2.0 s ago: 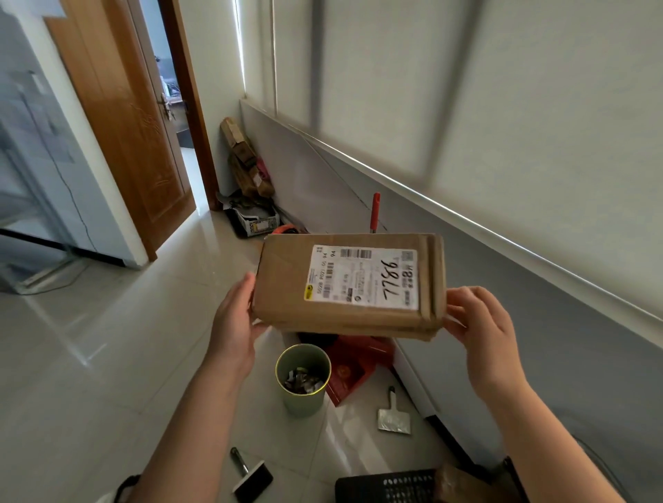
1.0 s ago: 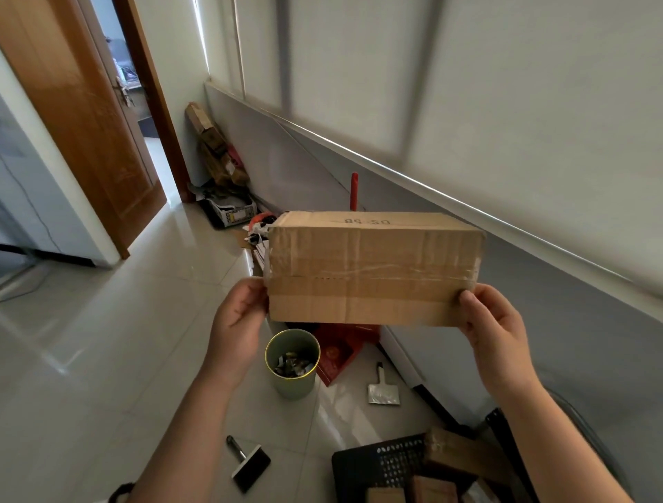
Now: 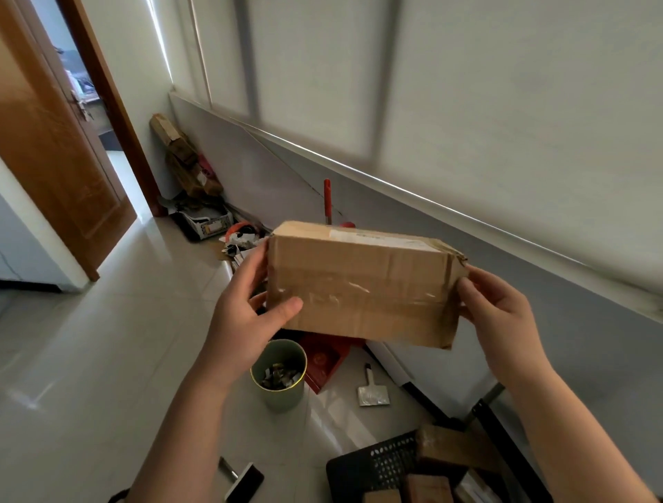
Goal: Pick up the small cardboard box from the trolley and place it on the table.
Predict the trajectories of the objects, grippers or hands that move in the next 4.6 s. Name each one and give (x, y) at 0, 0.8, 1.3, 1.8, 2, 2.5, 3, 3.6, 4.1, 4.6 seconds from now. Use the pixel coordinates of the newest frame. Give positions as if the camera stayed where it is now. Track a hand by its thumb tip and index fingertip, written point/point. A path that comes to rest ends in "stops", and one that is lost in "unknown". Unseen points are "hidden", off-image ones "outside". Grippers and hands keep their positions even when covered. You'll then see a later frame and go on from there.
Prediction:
long cardboard box with white label marked 7786: (365, 285) outside hidden hidden hidden hidden hidden hidden hidden hidden
left hand: (301, 298)/(279, 236) (417, 381)/(385, 320) unknown
right hand: (459, 280)/(449, 263) outside unknown

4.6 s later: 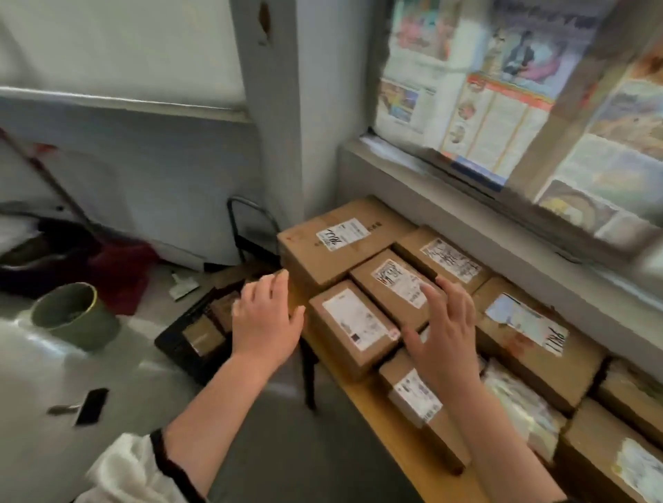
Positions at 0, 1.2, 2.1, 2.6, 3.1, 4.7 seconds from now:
small cardboard box with yellowish taped label: (203, 336) (203, 336) (201, 336) (135, 261) outside outside
left hand: (302, 303)/(281, 268) (152, 293)/(138, 294) (181, 330)/(189, 334) (121, 272)/(119, 268) outside outside
right hand: (401, 323)/(420, 284) (195, 273)/(194, 271) (205, 322)/(214, 327) (145, 246)/(145, 245) (41, 113)/(23, 84) outside

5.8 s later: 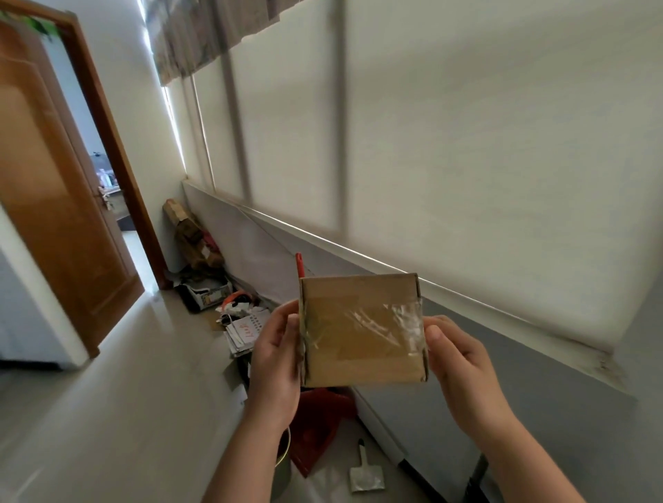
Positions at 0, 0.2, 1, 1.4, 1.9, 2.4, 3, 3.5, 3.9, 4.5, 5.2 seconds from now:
small cardboard box with yellowish taped label: (363, 330) (366, 316) (302, 337) (350, 321) (342, 354) (339, 361) (326, 366) (402, 491) hidden hidden hidden
left hand: (303, 309)/(316, 300) (312, 306)/(318, 280) (261, 339)/(274, 322) (344, 344)/(336, 304) (282, 323)/(289, 297) (314, 359)/(284, 303) (316, 374)/(309, 333) (395, 493)/(386, 415) unknown
right hand: (426, 326)/(395, 322) (436, 297)/(387, 302) (343, 381)/(340, 344) (381, 364)/(369, 343) (398, 328)/(373, 334) (409, 333)/(374, 337) (367, 373)/(346, 379) outside/(427, 486) unknown

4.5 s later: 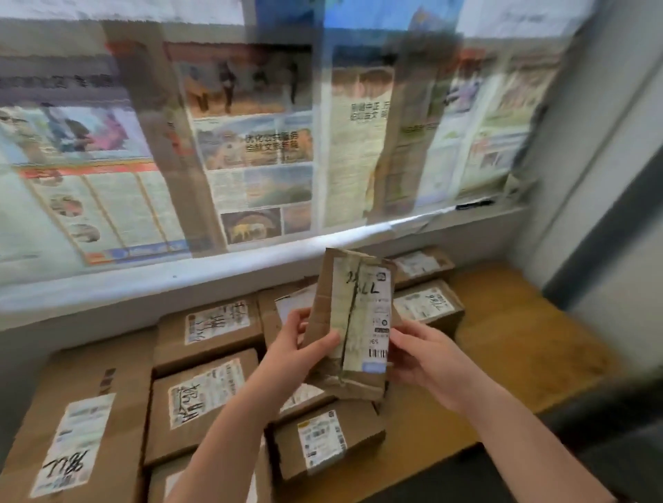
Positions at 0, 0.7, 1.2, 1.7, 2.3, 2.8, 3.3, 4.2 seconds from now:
small cardboard box with yellowish taped label: (350, 323) (514, 252) (495, 251) (474, 321) (461, 367) (463, 353) (441, 349) (453, 357)
left hand: (345, 336)/(326, 309) (493, 269)/(479, 246) (463, 237)/(431, 260) (414, 316)/(413, 322) (431, 385)/(421, 383) (440, 373)/(427, 368) (414, 372)/(401, 367) (388, 382)/(361, 361)
right hand: (384, 331)/(373, 327) (523, 275)/(542, 220) (513, 249)/(506, 246) (487, 305)/(487, 304) (480, 352)/(476, 347) (484, 343)/(481, 343) (463, 345)/(460, 341) (427, 358)/(418, 323)

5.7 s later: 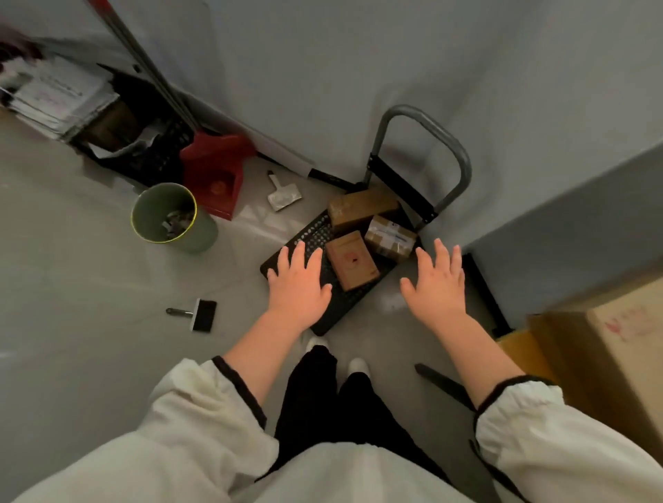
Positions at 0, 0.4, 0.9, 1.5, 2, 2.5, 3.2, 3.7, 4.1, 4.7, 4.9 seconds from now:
small cardboard box with red logo and red edges: (351, 260) (351, 260) (350, 259) (337, 243) (277, 121) outside outside outside outside hidden hidden
left hand: (329, 280)/(316, 242) (339, 274)/(329, 250) (345, 271)/(332, 266) (332, 261)/(326, 250) (256, 151)/(231, 120) outside unknown
right hand: (405, 275)/(421, 246) (387, 259)/(398, 248) (365, 266)/(374, 253) (352, 257)/(359, 248) (311, 143)/(315, 119) (200, 26)/outside outside outside unknown

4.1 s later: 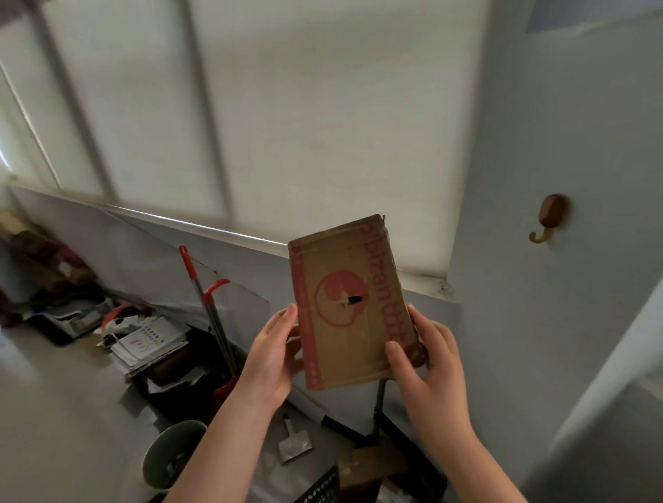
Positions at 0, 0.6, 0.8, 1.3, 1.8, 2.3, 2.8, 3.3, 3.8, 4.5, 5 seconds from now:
small cardboard box with red logo and red edges: (350, 302) (292, 294) (285, 340) (241, 362) (250, 446) (258, 409) (216, 460) (251, 491) outside hidden hidden
left hand: (296, 306)/(313, 312) (208, 358)/(211, 308) (176, 448)/(174, 376) (120, 480)/(143, 390) (174, 360)/(186, 394) (165, 358)/(196, 372) (158, 388)/(171, 375) (150, 440)/(160, 441) outside unknown
right hand: (388, 343)/(406, 303) (318, 392)/(347, 344) (293, 430)/(305, 424) (276, 477)/(276, 452) (293, 454)/(265, 437) (309, 423)/(289, 417) (285, 452)/(272, 427) (329, 490)/(305, 458) outside unknown

